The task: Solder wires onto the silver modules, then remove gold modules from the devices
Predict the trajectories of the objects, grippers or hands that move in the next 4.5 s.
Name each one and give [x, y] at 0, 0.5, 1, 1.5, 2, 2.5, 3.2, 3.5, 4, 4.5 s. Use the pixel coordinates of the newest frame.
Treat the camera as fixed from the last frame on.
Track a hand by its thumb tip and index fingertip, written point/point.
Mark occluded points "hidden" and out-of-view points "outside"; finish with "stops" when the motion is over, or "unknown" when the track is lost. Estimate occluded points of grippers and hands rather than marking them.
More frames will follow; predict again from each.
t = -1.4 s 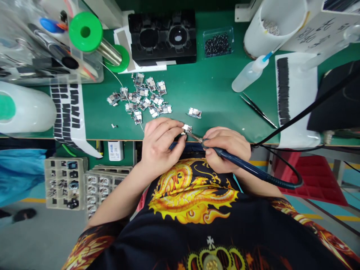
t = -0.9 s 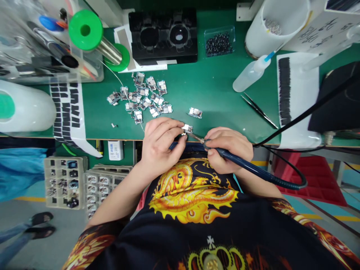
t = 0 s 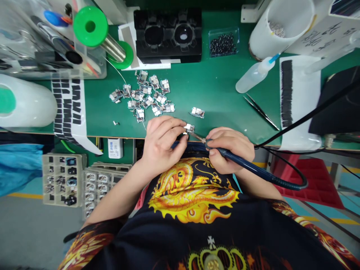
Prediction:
blue soldering iron: [241, 161] [240, 162] [239, 163] [235, 165] [235, 166] [233, 166] [230, 165] [236, 163] [245, 149] [244, 149]
silver module: [190, 128] [190, 128] [190, 128] [189, 129] [189, 130] [188, 129] [187, 130] [187, 130] [180, 122] [180, 122]
tiny metal component: [185, 133] [185, 133] [185, 132] [185, 132] [184, 132] [184, 133] [183, 134] [182, 134] [176, 134] [149, 127]
left hand: [186, 137]/[189, 135] [186, 138]/[189, 133] [185, 137]/[189, 132] [184, 137]/[189, 132] [183, 137]/[189, 132] [183, 137]/[188, 133] [182, 138]/[188, 135] [181, 139]/[188, 135] [176, 139]/[180, 135] [148, 131]/[146, 125]
right hand: [208, 150]/[207, 149] [209, 150]/[208, 150] [209, 151]/[207, 150] [207, 153]/[204, 153] [207, 154]/[205, 154] [206, 154]/[203, 154] [204, 154]/[200, 154] [208, 154]/[205, 154] [221, 147]/[221, 141] unknown

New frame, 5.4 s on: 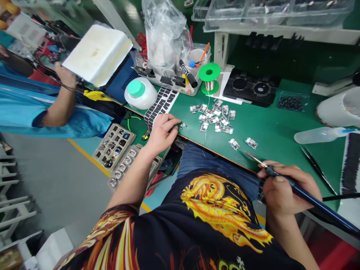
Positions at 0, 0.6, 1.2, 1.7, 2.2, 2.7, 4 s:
blue soldering iron: [298, 190] outside outside [266, 164] [243, 156] [266, 166] [265, 183]
solder wire: [208, 116] [208, 116] [208, 116] [204, 127] [200, 138] [202, 137] [217, 134]
left hand: [177, 126]/[182, 123] [196, 154]/[202, 149] [195, 160]/[205, 158] [199, 163]/[205, 161] [208, 168]/[210, 164] [215, 158]/[219, 156] [224, 155]/[225, 157]
right hand: [270, 175]/[276, 171] outside [358, 147]/outside [258, 161]/[258, 148] [239, 149]/[232, 137] [251, 169]/[258, 152] [245, 170]/[245, 165]

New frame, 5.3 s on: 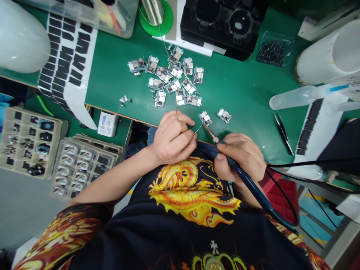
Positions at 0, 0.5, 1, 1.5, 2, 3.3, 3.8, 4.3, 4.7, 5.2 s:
blue soldering iron: [240, 172] [244, 172] [241, 172] [243, 172] [241, 172] [253, 173] outside [305, 171] [260, 141] [282, 172]
solder wire: [177, 110] [176, 111] [177, 110] [176, 110] [176, 111] [175, 110] [159, 96] [180, 109] [211, 91] [197, 100]
left hand: [194, 136]/[195, 139] [194, 135]/[195, 139] [194, 135]/[195, 139] [194, 135]/[195, 139] [194, 135]/[195, 139] [194, 134]/[195, 138] [196, 136]/[202, 138] [210, 138]/[215, 142] [220, 135]/[227, 137] [214, 131]/[219, 134]
right hand: [217, 153]/[217, 150] [222, 155]/[222, 152] [219, 153]/[219, 150] [220, 154]/[221, 151] [220, 154]/[220, 150] [231, 160]/[233, 156] [358, 126]/outside [269, 152]/[283, 137] [241, 135]/[249, 110] [248, 152]/[258, 147]

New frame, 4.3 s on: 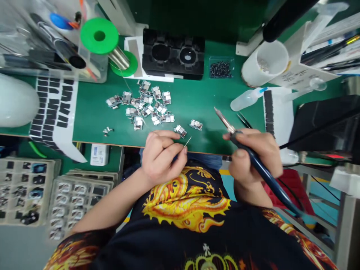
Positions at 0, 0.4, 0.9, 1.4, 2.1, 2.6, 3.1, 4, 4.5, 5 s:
blue soldering iron: [253, 157] [221, 141] [240, 163] [235, 161] [234, 161] [234, 161] [234, 162] [277, 153] [306, 147] [348, 148]
solder wire: [151, 129] [176, 109] [166, 118] [170, 116] [170, 114] [170, 113] [169, 113] [168, 108] [185, 144] [147, 131]
left hand: [184, 147]/[186, 149] [194, 142]/[198, 143] [189, 140]/[191, 142] [188, 140]/[191, 141] [189, 139]/[191, 140] [188, 139]/[191, 140] [188, 139]/[191, 140] [188, 139]/[190, 140] [180, 150]/[183, 150] [168, 165]/[171, 163]
right hand: [228, 149]/[231, 135] [206, 139]/[206, 118] [216, 152]/[218, 146] [212, 149]/[211, 145] stops

